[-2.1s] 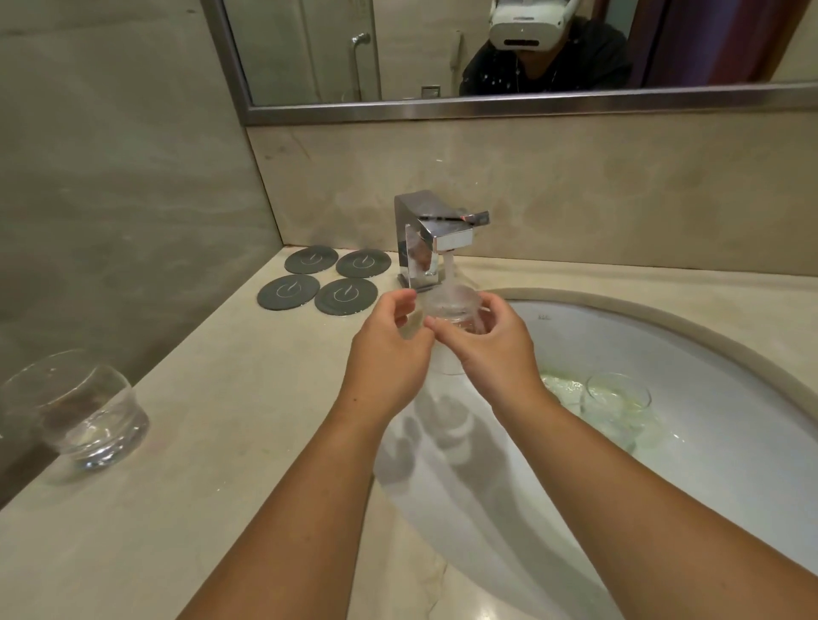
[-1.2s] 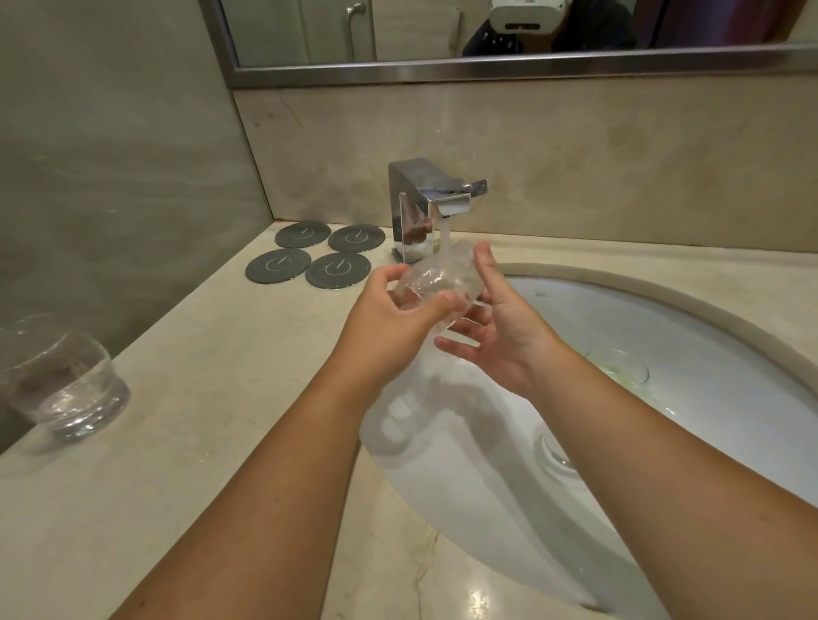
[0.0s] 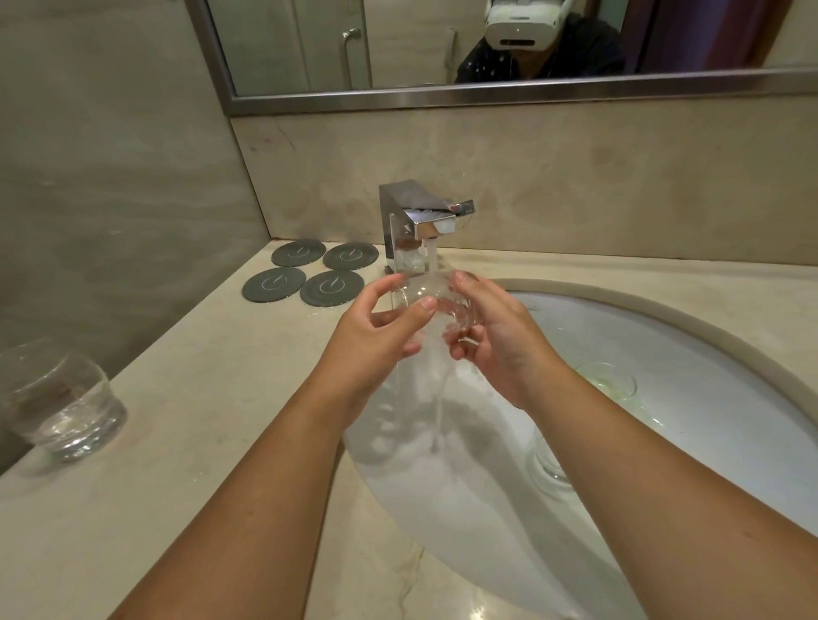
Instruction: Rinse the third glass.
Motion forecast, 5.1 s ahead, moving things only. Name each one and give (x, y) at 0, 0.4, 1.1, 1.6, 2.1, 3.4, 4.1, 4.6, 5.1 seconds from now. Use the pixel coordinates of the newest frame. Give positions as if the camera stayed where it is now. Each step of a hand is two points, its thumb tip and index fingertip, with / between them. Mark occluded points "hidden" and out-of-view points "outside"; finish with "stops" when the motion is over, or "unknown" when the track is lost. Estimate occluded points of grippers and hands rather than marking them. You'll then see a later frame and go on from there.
left hand: (439, 299)/(412, 273) (442, 319)/(415, 260) (456, 316)/(428, 269) (451, 296)/(421, 272) (440, 288)/(414, 266) (448, 301)/(415, 263) (452, 310)/(416, 262) (451, 324)/(414, 255) (450, 300)/(411, 271)
right hand: (452, 276)/(439, 281) (469, 262)/(445, 293) (470, 260)/(450, 293) (465, 268)/(454, 281) (469, 259)/(454, 268) (464, 268)/(444, 275) (470, 262)/(446, 276) (464, 266)/(450, 282) (457, 277)/(447, 280)

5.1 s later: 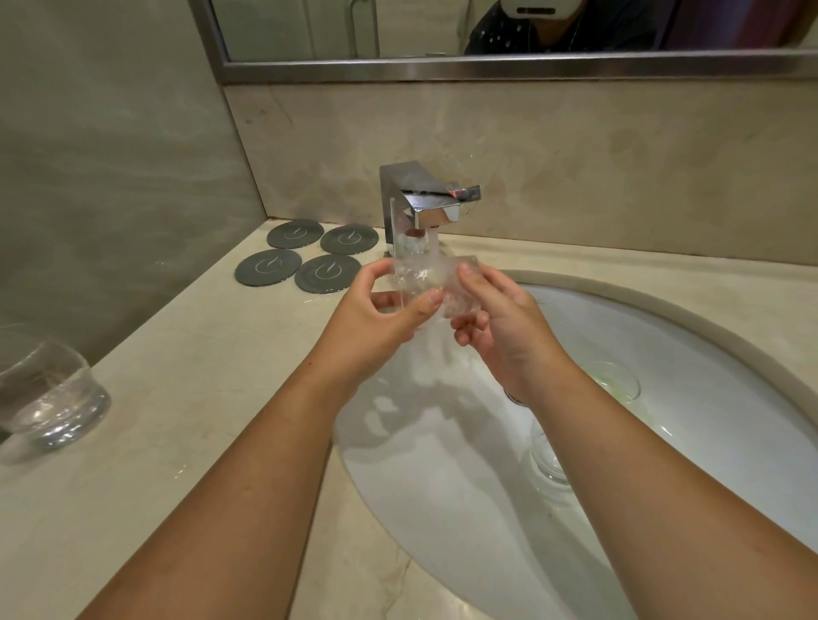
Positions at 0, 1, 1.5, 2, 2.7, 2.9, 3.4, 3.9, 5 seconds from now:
clear glass tumbler: (436, 284) (439, 285) (440, 286) (440, 287) (441, 289) (445, 293) (441, 289) (441, 287) (469, 295)
left hand: (450, 294)/(411, 260) (450, 312)/(418, 256) (456, 318)/(419, 255) (451, 301)/(421, 267) (455, 304)/(420, 263) (452, 322)/(424, 253) (449, 303)/(419, 264) (452, 308)/(417, 260) (458, 309)/(419, 248)
right hand: (459, 269)/(448, 271) (462, 263)/(451, 267) (459, 274)/(462, 259) (455, 274)/(452, 266) (461, 266)/(454, 267) (465, 261)/(454, 278) (465, 286)/(457, 256) (461, 277)/(446, 260) (490, 274)/(467, 314)

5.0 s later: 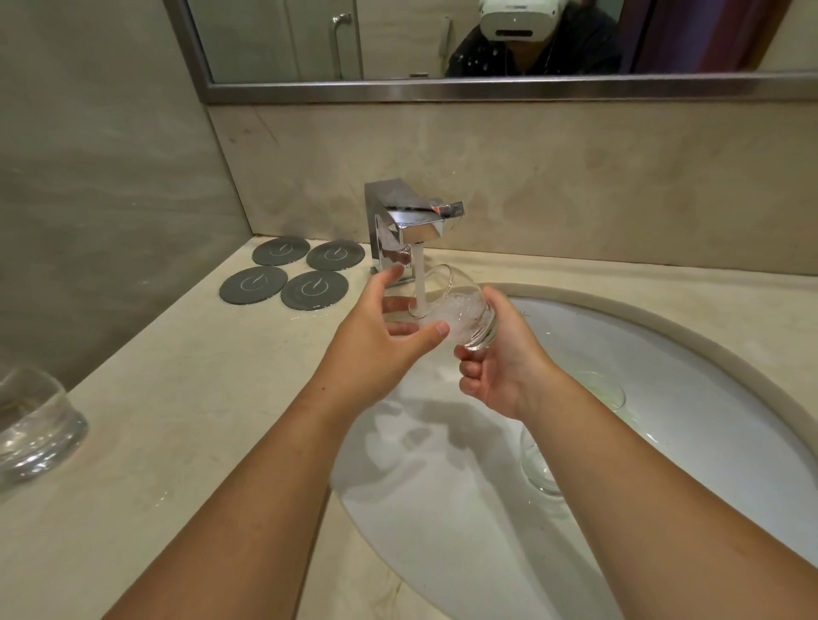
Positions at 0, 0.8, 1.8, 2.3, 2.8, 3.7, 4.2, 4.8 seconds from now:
left hand: (444, 324)/(404, 263) (469, 294)/(418, 303) (468, 313)/(427, 290) (469, 299)/(423, 300) (469, 314)/(432, 285) (470, 300)/(425, 283) (464, 317)/(432, 292) (463, 303)/(424, 281)
right hand: (474, 287)/(454, 328) (471, 298)/(452, 329) (475, 277)/(439, 310) (460, 290)/(443, 309) (470, 294)/(455, 313) (472, 299)/(460, 314) (478, 280)/(441, 313) (468, 296)/(448, 308)

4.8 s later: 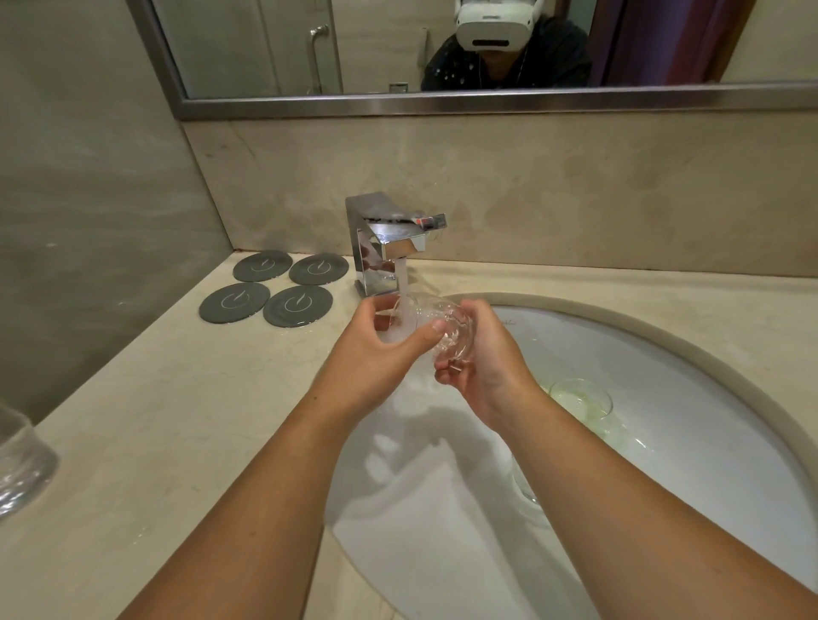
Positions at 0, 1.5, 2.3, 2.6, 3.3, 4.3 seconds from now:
left hand: (449, 318)/(409, 294) (448, 314)/(408, 307) (459, 315)/(417, 306) (440, 338)/(415, 293) stops

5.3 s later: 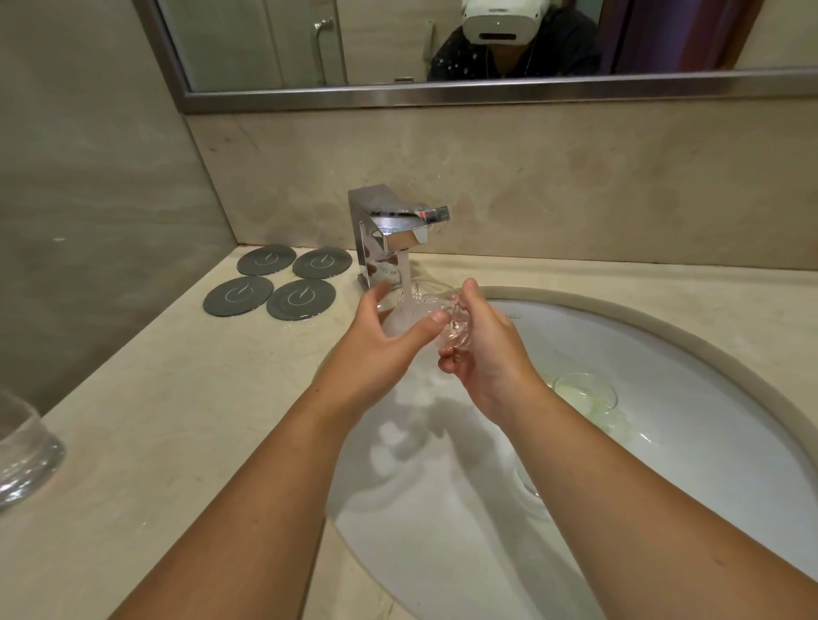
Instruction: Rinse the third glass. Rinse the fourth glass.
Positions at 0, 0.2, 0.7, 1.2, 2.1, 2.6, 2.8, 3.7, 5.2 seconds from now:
clear glass tumbler: (427, 313) (422, 314) (431, 317) (433, 316) (437, 321) (457, 356) (466, 356) (484, 469) (470, 481)
clear glass tumbler: (22, 449) (22, 449) (22, 449) (22, 449) (22, 449) (22, 449) (22, 449) (22, 449) outside
left hand: (454, 308)/(394, 272) (439, 301)/(392, 286) (449, 328)/(405, 271) (445, 300)/(396, 274) (427, 305)/(422, 311) (432, 341)/(433, 343) (465, 345)/(444, 337) (513, 478)/(482, 387) (4, 436)/outside
right hand: (461, 280)/(440, 301) (449, 281)/(437, 300) (458, 278)/(424, 313) (449, 287)/(440, 294) (440, 272)/(460, 274) (445, 302)/(479, 291) (479, 300)/(480, 323) (502, 335)/(493, 324) (29, 527)/(77, 419)

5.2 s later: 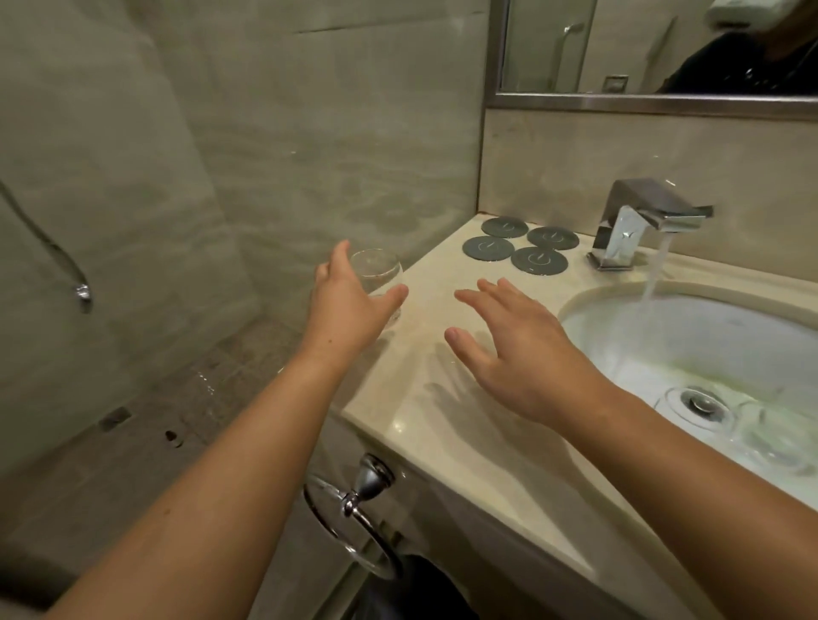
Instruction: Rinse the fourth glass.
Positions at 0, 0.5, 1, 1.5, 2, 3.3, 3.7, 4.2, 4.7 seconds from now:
clear glass tumbler: (376, 284) (421, 275) (622, 269) (649, 289) (640, 299) stops
left hand: (405, 287)/(344, 241) (441, 271)/(393, 231) (610, 253)/(614, 264) (623, 282)/(601, 266) (630, 302)/(620, 284) (671, 297)/(617, 277) (644, 275)/(606, 280) (658, 304)/(627, 269) (657, 290)/(629, 262)
right hand: (450, 327)/(456, 286) (486, 319)/(499, 281) (625, 287)/(625, 284) (638, 285)/(647, 287) (627, 299)/(643, 286) (670, 268)/(634, 304) (672, 271)/(650, 286) stops

